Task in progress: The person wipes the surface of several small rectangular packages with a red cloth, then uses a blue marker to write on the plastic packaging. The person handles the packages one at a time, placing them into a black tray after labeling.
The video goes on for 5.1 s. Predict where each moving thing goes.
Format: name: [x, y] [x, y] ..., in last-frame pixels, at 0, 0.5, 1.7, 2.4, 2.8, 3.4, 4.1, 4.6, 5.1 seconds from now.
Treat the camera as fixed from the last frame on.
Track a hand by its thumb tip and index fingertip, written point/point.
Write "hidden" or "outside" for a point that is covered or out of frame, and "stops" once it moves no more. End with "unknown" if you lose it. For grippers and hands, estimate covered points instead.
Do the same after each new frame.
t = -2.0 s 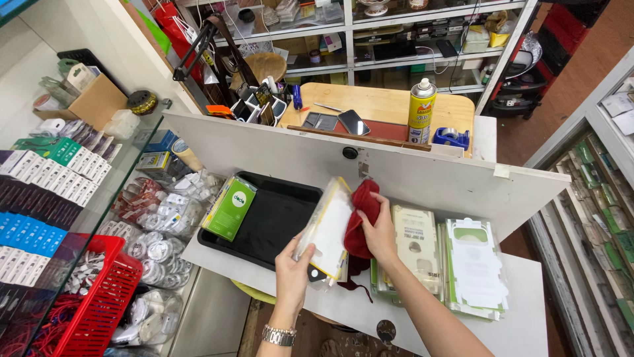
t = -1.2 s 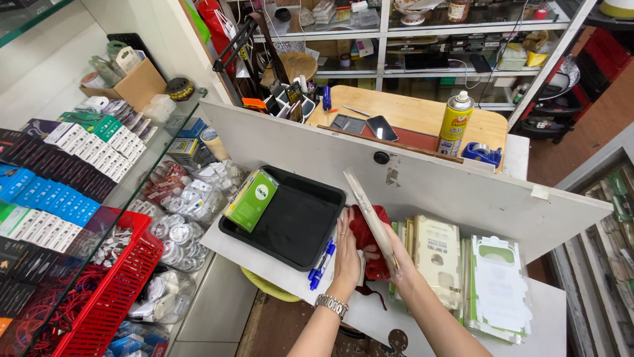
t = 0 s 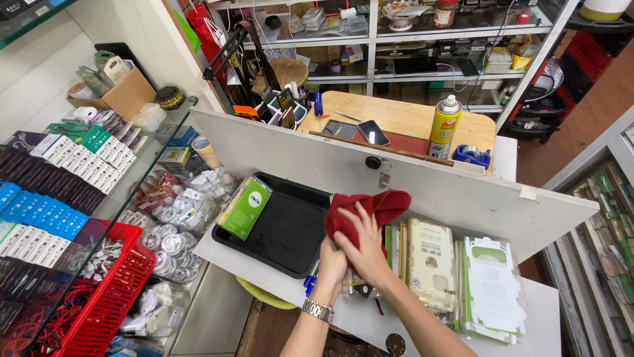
red cloth: [363, 211] [358, 242] [388, 224] [378, 215] [361, 246] [459, 225] [455, 253] [439, 233] [428, 219]
white package with yellow border: [355, 278] [323, 216] [332, 226] [326, 213] [350, 224] [355, 237] stops
cream package with white back: [431, 262] [431, 262] [431, 262] [431, 262] [431, 262] [431, 262] [439, 242] [451, 193] [408, 228]
left hand: [345, 233]/[340, 220] [318, 218]/[317, 207] [313, 218]/[323, 207] [322, 205]/[321, 198] [344, 248]/[343, 238] [403, 239]/[402, 239] [438, 260]/[424, 238] [422, 273]/[415, 256] [384, 259]/[363, 215]
right hand: [338, 237]/[343, 211] [348, 230]/[352, 212] [384, 204]/[385, 200] [375, 210]/[382, 197] [355, 243]/[375, 227] [456, 218]/[473, 207] [453, 248]/[462, 234] [429, 240]/[448, 212] [446, 204]/[445, 197]

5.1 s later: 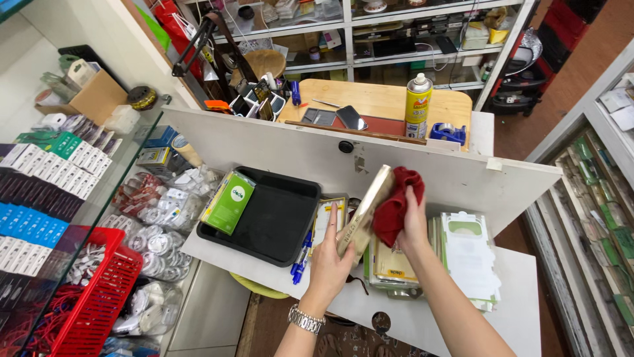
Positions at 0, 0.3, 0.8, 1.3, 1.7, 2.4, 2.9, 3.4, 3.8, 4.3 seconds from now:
red cloth: [396, 203] [339, 225] [311, 240] [336, 210] [349, 195] [322, 211] [387, 201] [429, 216] [408, 229] [419, 203]
cream package with white back: [365, 213] [311, 193] [283, 210] [296, 222] [300, 222] [271, 210] [310, 222] [318, 228] stops
golden yellow package: [394, 262] [394, 262] [394, 262] [394, 262] [394, 262] [394, 262] [394, 262] [394, 262] [398, 241] [373, 220]
left hand: [351, 245]/[328, 205] [310, 216]/[303, 199] [286, 206]/[312, 212] [307, 221]/[326, 219] [311, 229]/[315, 226] [288, 207]/[313, 201] [325, 230]/[318, 211] [376, 224]/[368, 219] [390, 229]/[387, 222] [354, 210]/[358, 205]
right hand: [410, 188]/[411, 180] [336, 218]/[340, 205] [319, 259]/[311, 231] [334, 207]/[342, 185] [336, 184]/[347, 171] [303, 226]/[318, 198] [381, 192]/[392, 181] [425, 205]/[436, 200] [404, 223]/[414, 213] [413, 194]/[424, 184]

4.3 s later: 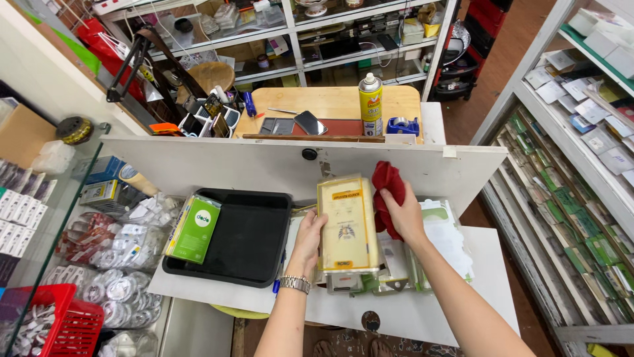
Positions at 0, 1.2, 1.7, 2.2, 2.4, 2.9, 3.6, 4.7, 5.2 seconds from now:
red cloth: [387, 198] [325, 246] [331, 270] [315, 210] [330, 235] [310, 212] [311, 206] [323, 234] [384, 217]
golden yellow package: [347, 225] [315, 228] [308, 227] [303, 246] [280, 229] [270, 202] [296, 270] [281, 245] [297, 254]
white package in clear sleeve: [344, 281] [344, 281] [344, 281] [344, 281] [344, 281] [344, 281] [344, 281] [344, 281] [342, 246]
left hand: [327, 215]/[330, 209] [297, 213]/[313, 209] [275, 207]/[280, 199] [281, 207]/[284, 207] [258, 205]/[263, 203] [282, 211]/[295, 201] [287, 210]/[305, 203] [301, 236]/[295, 230] [357, 251]/[328, 224]
right hand: [381, 191]/[389, 179] [334, 225]/[325, 234] [348, 230]/[336, 246] [310, 207]/[319, 195] [323, 233]/[325, 217] [299, 231]/[310, 196] [307, 217]/[320, 189] [318, 233]/[331, 221] [385, 210]/[391, 203]

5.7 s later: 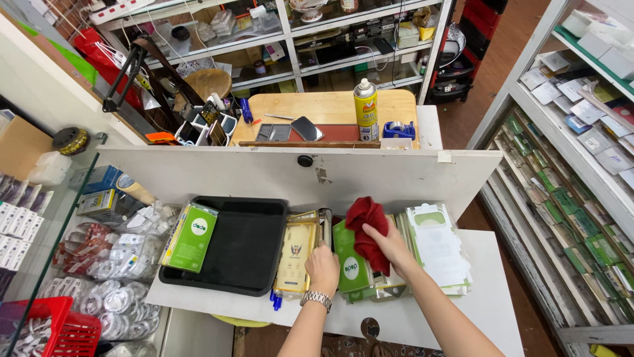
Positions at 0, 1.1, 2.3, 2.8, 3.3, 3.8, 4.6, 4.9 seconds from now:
red cloth: [368, 230] [378, 198] [353, 241] [359, 240] [331, 206] [346, 254] [334, 240] [331, 245]
white package in clear sleeve: [326, 238] [334, 251] [339, 202] [302, 219] [314, 249] [287, 234] [301, 256] [296, 256]
left hand: [335, 254]/[326, 247] [333, 219]/[331, 211] [313, 231]/[325, 217] [283, 199]/[298, 193] [304, 210]/[311, 207] [274, 212]/[283, 208] [293, 227]/[299, 226] [274, 238]/[271, 233]
right hand: [365, 226]/[368, 220] [382, 184]/[370, 183] [365, 215]/[351, 218] [358, 219]/[348, 221] [330, 193]/[328, 192] [340, 237]/[334, 233] [323, 243]/[331, 219] [322, 250]/[332, 235]

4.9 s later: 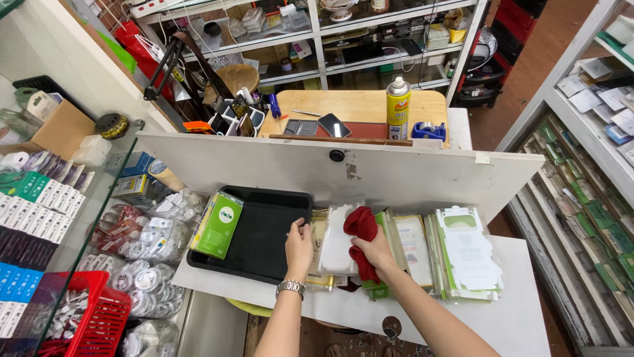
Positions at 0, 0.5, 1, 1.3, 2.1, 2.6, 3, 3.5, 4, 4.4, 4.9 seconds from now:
red cloth: [363, 238] [396, 206] [426, 224] [384, 227] [365, 210] [369, 207] [373, 220] [388, 213] [359, 220] [364, 204] [401, 208]
green and white package: [376, 286] [376, 286] [395, 245] [394, 237] [389, 249] [376, 225] [318, 200] [331, 220] [325, 206] [357, 247] [328, 234]
left hand: [307, 225]/[303, 220] [360, 234]/[355, 232] [392, 258]/[363, 232] [369, 244]/[362, 236] [345, 222]/[345, 218] [336, 210]/[340, 208] [291, 205]/[294, 203] [312, 218]/[318, 210] [333, 202]/[309, 195] [356, 217]/[353, 204] [345, 246]/[326, 221]
right hand: [354, 241]/[363, 228] [395, 194]/[402, 191] [426, 207]/[426, 204] [377, 224]/[386, 201] [362, 194]/[369, 178] [368, 194]/[369, 187] [382, 210]/[383, 196] [389, 194]/[385, 195] [353, 220]/[357, 203] [362, 206]/[372, 186] [400, 196]/[409, 190]

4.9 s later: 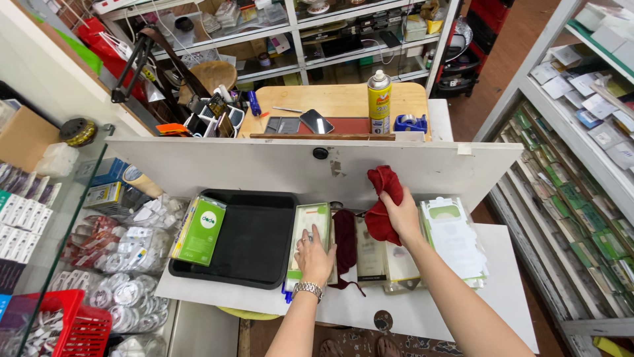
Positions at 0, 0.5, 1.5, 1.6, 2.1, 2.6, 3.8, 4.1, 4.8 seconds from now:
red cloth: [384, 204] [400, 225] [350, 243] [353, 232] [334, 196] [362, 201] [347, 198] [381, 199] [371, 205]
green and white package: [309, 243] [295, 274] [295, 274] [295, 274] [295, 274] [295, 274] [295, 274] [295, 274] hidden
cream package with black trim: [369, 251] [374, 241] [310, 227] [318, 217] [335, 233] [330, 214] [309, 211] [303, 225] [307, 243]
left hand: [331, 245]/[311, 221] [382, 253]/[362, 236] [294, 208]/[296, 203] [310, 213]/[305, 204] [347, 236]/[337, 216] [332, 240]/[325, 210] [301, 213]/[309, 204] [294, 218]/[296, 212] [351, 196]/[369, 195]
right hand: [383, 192]/[391, 185] [394, 213]/[405, 204] [337, 231]/[335, 216] [345, 221]/[343, 211] [328, 211]/[347, 180] [366, 189]/[362, 184] [342, 212]/[367, 189] [383, 189]/[392, 186] [375, 200]/[380, 192]

